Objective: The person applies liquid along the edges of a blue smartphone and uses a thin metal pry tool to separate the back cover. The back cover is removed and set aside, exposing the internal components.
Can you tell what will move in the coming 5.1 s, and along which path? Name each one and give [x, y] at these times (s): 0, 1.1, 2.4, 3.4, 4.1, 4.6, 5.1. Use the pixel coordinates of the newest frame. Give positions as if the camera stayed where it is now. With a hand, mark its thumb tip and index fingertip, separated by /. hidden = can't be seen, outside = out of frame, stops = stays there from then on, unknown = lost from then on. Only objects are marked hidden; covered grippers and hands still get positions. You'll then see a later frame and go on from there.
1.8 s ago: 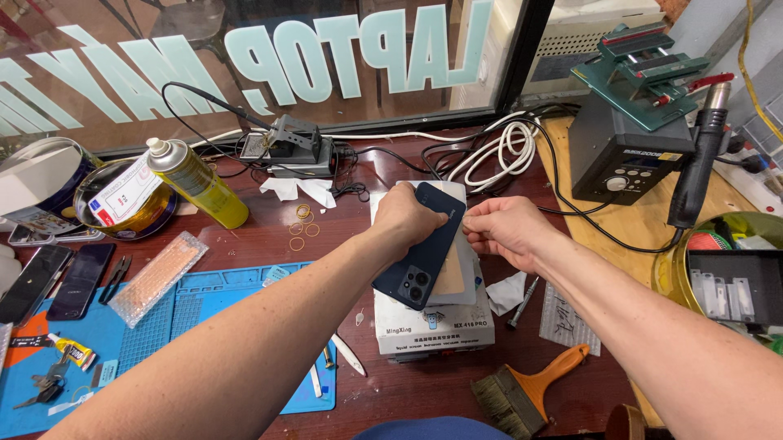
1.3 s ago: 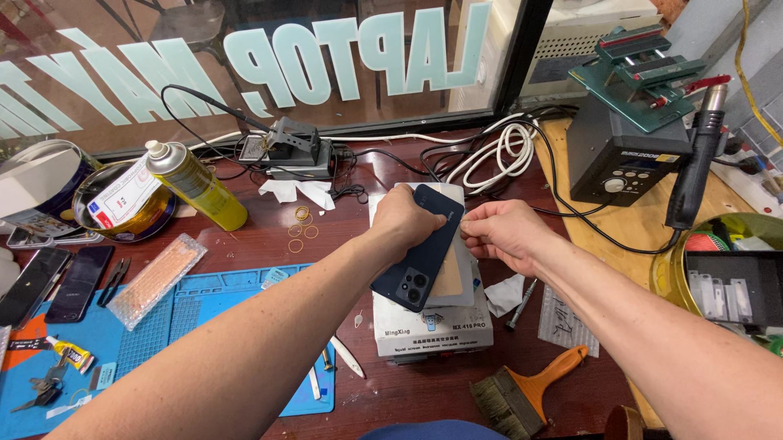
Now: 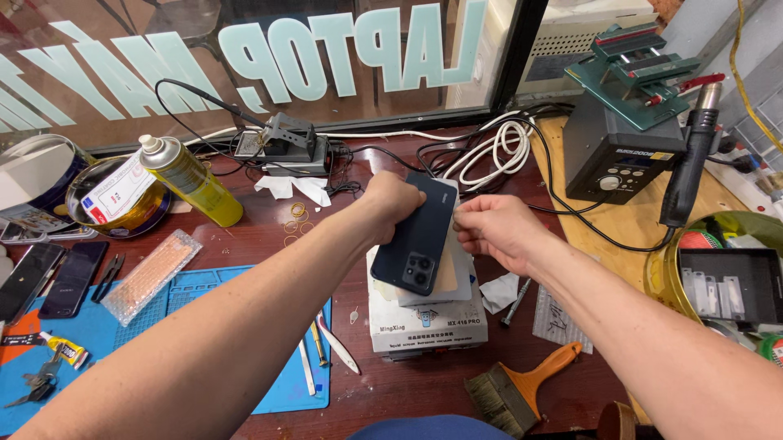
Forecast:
blue smartphone: [416, 233] [416, 209] [418, 214] [419, 215] [417, 215] [411, 213] [409, 210]
small translucent squeeze bottle: hidden [493, 243] [493, 243] [493, 243] [493, 243] [499, 237] [489, 163]
thin metal pry tool: [454, 216] [448, 189] [452, 191] [451, 202] hidden hidden hidden
left hand: [427, 195]/[421, 200] [425, 199]/[405, 163] [432, 207]/[405, 171] [431, 208]/[404, 172] [429, 203]/[403, 173] [424, 189]/[407, 191] [422, 188]/[414, 198]
right hand: [455, 213]/[457, 217] [450, 184]/[450, 187] [454, 194]/[455, 198] [451, 208]/[453, 212] [470, 183]/[466, 191] [496, 250]/[503, 218] [493, 182]/[501, 152]

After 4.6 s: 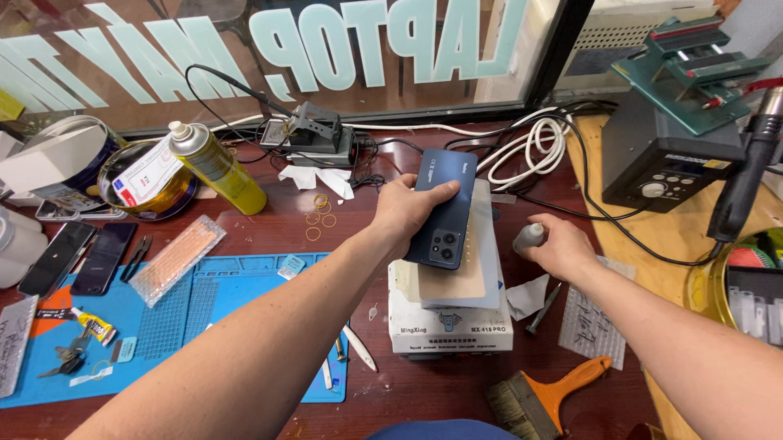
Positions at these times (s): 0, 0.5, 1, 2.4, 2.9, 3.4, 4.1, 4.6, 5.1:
small translucent squeeze bottle: [529, 238] [532, 163] [524, 163] [569, 167] [535, 232] [526, 242] stops
right hand: [523, 252]/[533, 219] [532, 183]/[543, 151] [516, 174]/[520, 157] [581, 147]/[562, 159] [529, 241]/[543, 221] [579, 206]/[588, 190] [479, 203]/[479, 205] [482, 200]/[482, 204] [484, 198]/[485, 206]

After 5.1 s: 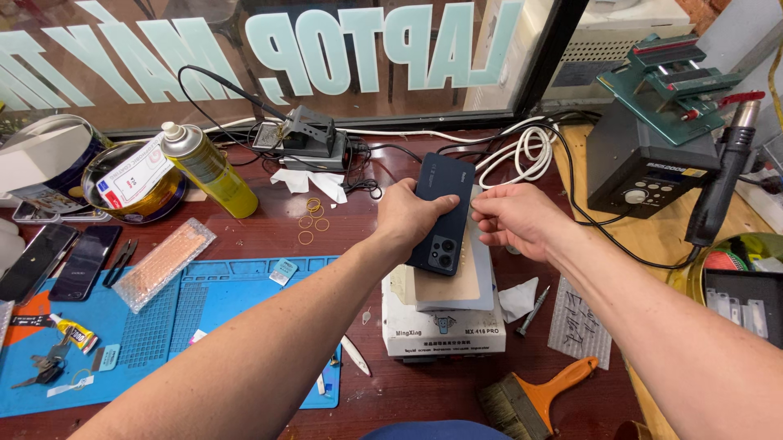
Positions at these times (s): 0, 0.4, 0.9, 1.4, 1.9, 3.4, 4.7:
thin metal pry tool: [471, 205] [471, 205] [468, 216] [467, 221] [466, 225] [462, 237] [460, 247]
right hand: [474, 203]/[475, 211] [474, 208]/[475, 212] [470, 217]/[470, 222] [468, 223]/[470, 229] [467, 227]/[467, 233] [465, 239]/[465, 243] [462, 250]/[464, 255]

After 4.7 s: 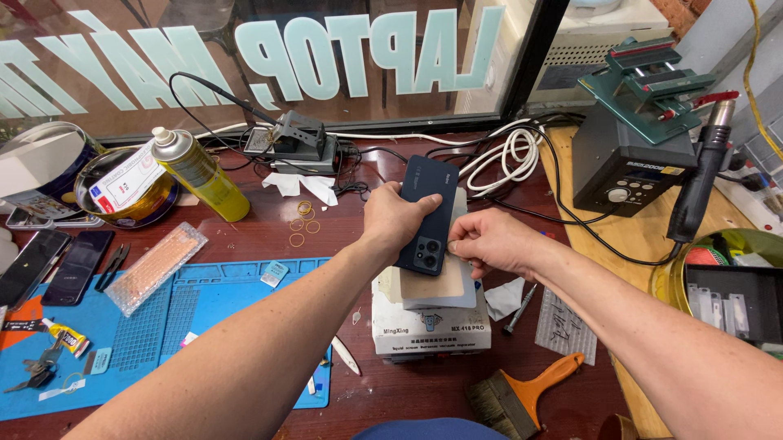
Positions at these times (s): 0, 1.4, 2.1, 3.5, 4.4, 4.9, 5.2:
blue smartphone: [426, 215] [409, 193] [409, 198] stops
small translucent squeeze bottle: hidden [506, 238] [504, 218] [488, 198] [490, 194] [492, 188] [491, 187]
left hand: [438, 198]/[414, 196] [402, 196]/[407, 183] [402, 198]/[401, 184] stops
right hand: [450, 249]/[452, 254] [512, 257]/[525, 219] [501, 206]/[508, 197] [491, 189]/[497, 184] [486, 189]/[488, 184] stops

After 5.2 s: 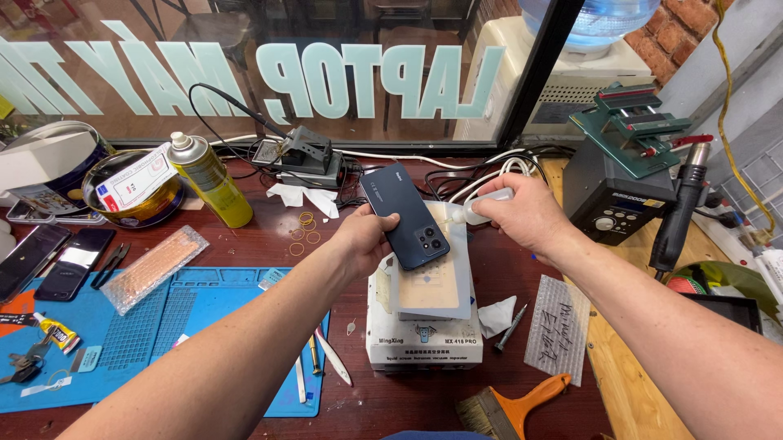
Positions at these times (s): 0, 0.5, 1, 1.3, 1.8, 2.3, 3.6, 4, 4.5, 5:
blue smartphone: [405, 216] [405, 217] [407, 216] [407, 217] [409, 218] [409, 219] [405, 217] [417, 204] [419, 196] [419, 189]
small translucent squeeze bottle: [486, 207] [487, 211] [488, 213] [491, 210] [498, 207] [499, 205] [506, 263] hidden hidden hidden
left hand: [395, 215]/[396, 204] [397, 215]/[398, 202] [399, 215]/[398, 202] [399, 214]/[399, 203] [401, 215]/[399, 207] [400, 215]/[401, 208] [400, 216]/[401, 203] [410, 206]/[413, 191] [416, 223]/[401, 189] [429, 221]/[407, 196]
right hand: [475, 208]/[478, 202] [478, 211]/[482, 207] [479, 213]/[482, 207] [491, 199]/[490, 200] [510, 192]/[491, 203] [511, 193]/[494, 200] [542, 242]/[545, 221] [452, 231]/[451, 226] [451, 225]/[449, 226] [448, 219]/[445, 219]

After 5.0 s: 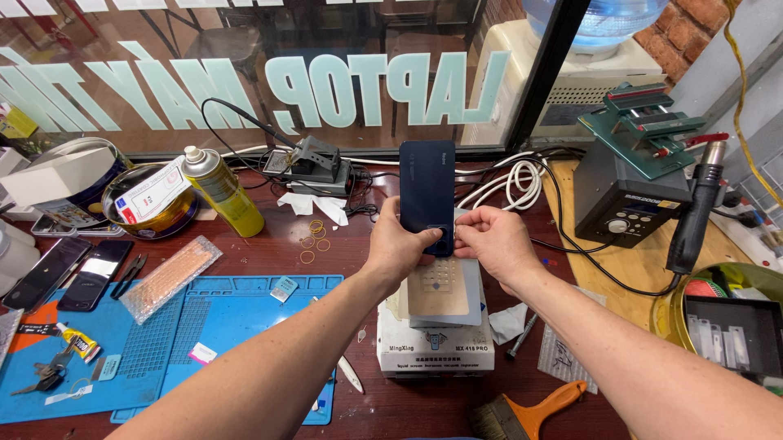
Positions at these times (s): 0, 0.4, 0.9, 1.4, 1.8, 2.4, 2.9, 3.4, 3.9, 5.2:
blue smartphone: [427, 198] [427, 200] [427, 200] [426, 200] [426, 200] [425, 199] [425, 200] [424, 200] [425, 200] [412, 181]
thin metal pry tool: [455, 227] [454, 229] [454, 230] [453, 232] [453, 234] [454, 235] [453, 234] [453, 241] [453, 242] [464, 206]
left hand: [438, 230]/[415, 205] [438, 233]/[423, 221] [438, 232]/[423, 221] [438, 231]/[423, 220] [436, 231]/[422, 220] [438, 230]/[422, 220] [437, 231]/[420, 218] [437, 231]/[420, 220] [438, 232]/[421, 220] [415, 196]/[406, 185]
right hand: [457, 227]/[454, 227] [456, 229]/[454, 230] [456, 232]/[453, 231] [456, 235]/[454, 234] [455, 237]/[453, 237] [455, 241]/[454, 241] [457, 239]/[455, 239] [456, 247]/[455, 244] [456, 245]/[454, 243] [469, 206]/[472, 200]

